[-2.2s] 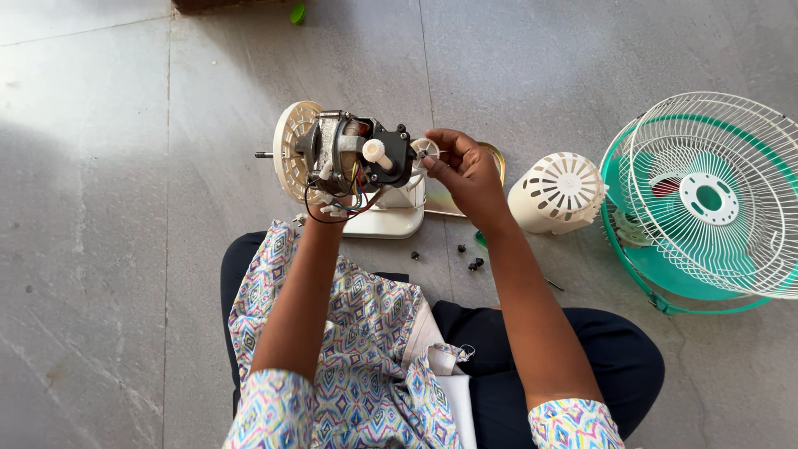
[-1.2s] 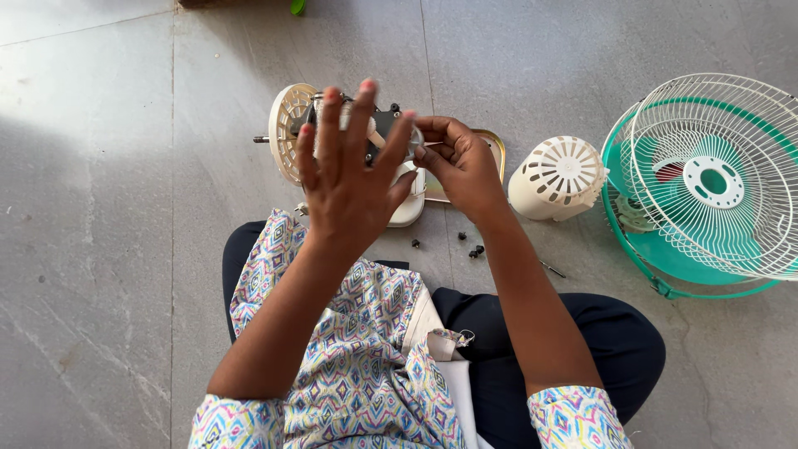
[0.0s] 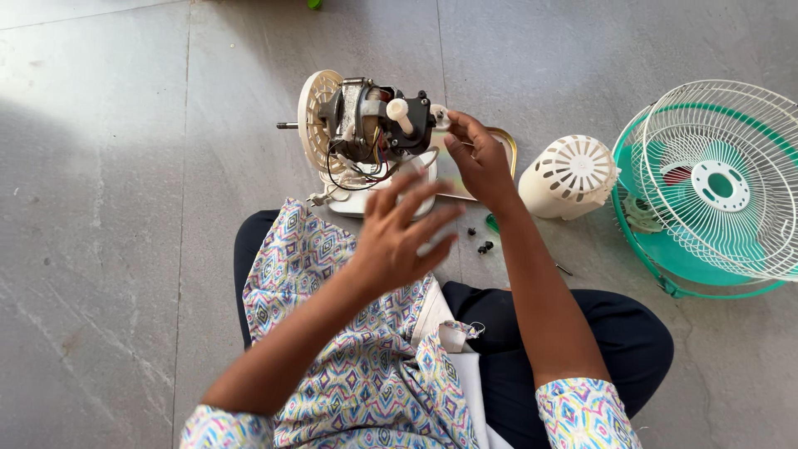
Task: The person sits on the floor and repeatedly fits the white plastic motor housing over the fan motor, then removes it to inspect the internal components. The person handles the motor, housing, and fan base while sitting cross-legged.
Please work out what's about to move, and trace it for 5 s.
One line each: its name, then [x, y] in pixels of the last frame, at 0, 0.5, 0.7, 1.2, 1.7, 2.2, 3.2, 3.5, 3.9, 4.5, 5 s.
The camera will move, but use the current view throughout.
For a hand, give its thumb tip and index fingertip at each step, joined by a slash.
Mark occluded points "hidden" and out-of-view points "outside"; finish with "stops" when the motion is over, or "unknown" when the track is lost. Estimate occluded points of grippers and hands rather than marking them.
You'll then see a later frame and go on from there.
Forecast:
white plastic motor housing: [567, 177] [567, 177] [567, 177] [567, 177] [567, 177] [553, 172] [534, 109] [513, 118] [480, 125] [452, 135] [446, 133]
fan motor assembly: [368, 122] [355, 122] [356, 122] [356, 121] [351, 125] [351, 122] [358, 121] [363, 123] [362, 123] [365, 124] [357, 126]
left hand: [450, 230]/[456, 205] [424, 182]/[420, 150] [420, 172]/[412, 140] [423, 172]/[413, 136] [417, 174]/[408, 142] [418, 179]/[408, 145] [396, 189]/[406, 152] [399, 190]/[402, 155] [398, 194]/[395, 148] [384, 188]/[386, 167] [360, 186]/[352, 176]
right hand: [448, 137]/[449, 114] [429, 138]/[431, 128] [428, 140]/[429, 131] [429, 140]/[432, 129] [439, 141]/[461, 111] [536, 185]/[585, 132] [572, 159]/[584, 73] [552, 168]/[560, 79] [521, 168]/[525, 79] [489, 175]/[491, 88] [481, 181]/[490, 93]

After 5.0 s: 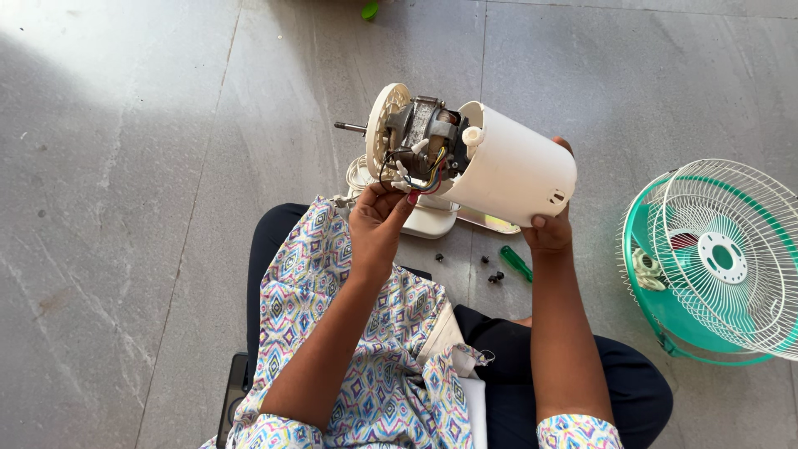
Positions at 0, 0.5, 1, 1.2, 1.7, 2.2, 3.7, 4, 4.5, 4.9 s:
white plastic motor housing: [511, 167] [507, 171] [509, 172] [510, 172] [504, 173] [508, 178] [520, 184] stops
left hand: [411, 197]/[404, 186] [412, 193]/[402, 187] [415, 195]/[406, 183] [414, 194]/[406, 184] [417, 200]/[406, 183] [414, 200]/[409, 189] [445, 192]/[461, 155] [442, 187]/[461, 156] stops
right hand: [531, 218]/[552, 140] [524, 226]/[555, 145] [527, 226]/[555, 145] [529, 231]/[559, 146] [510, 238]/[552, 148] [517, 244]/[555, 154] [529, 251]/[565, 160] [526, 250]/[566, 160] [537, 251]/[574, 163] [534, 253]/[574, 163]

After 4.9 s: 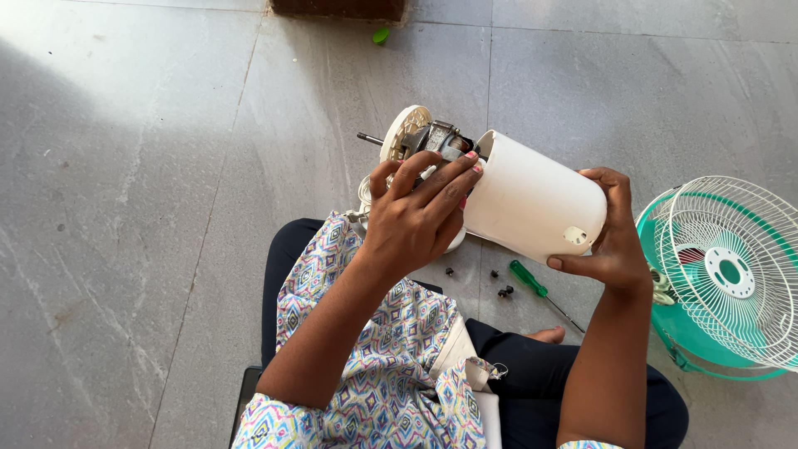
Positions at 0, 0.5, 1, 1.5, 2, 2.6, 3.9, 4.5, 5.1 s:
white plastic motor housing: [536, 197] [529, 191] [524, 184] [523, 182] [523, 171] [528, 179] [527, 186] [515, 185] [514, 185]
fan motor assembly: [435, 157] [431, 155] [429, 153] stops
left hand: [462, 196]/[477, 168] [455, 209]/[456, 153] [402, 204]/[369, 170] [419, 203]/[410, 193] [421, 193]/[411, 184] [421, 190]/[410, 180] [427, 195]/[387, 127] stops
right hand: [547, 262]/[585, 173] [541, 251]/[581, 166] [543, 232]/[601, 168] [526, 250]/[602, 161] [527, 242]/[605, 145] [530, 247]/[609, 148] [527, 259]/[600, 157] [511, 253]/[591, 159] [514, 253]/[594, 157]

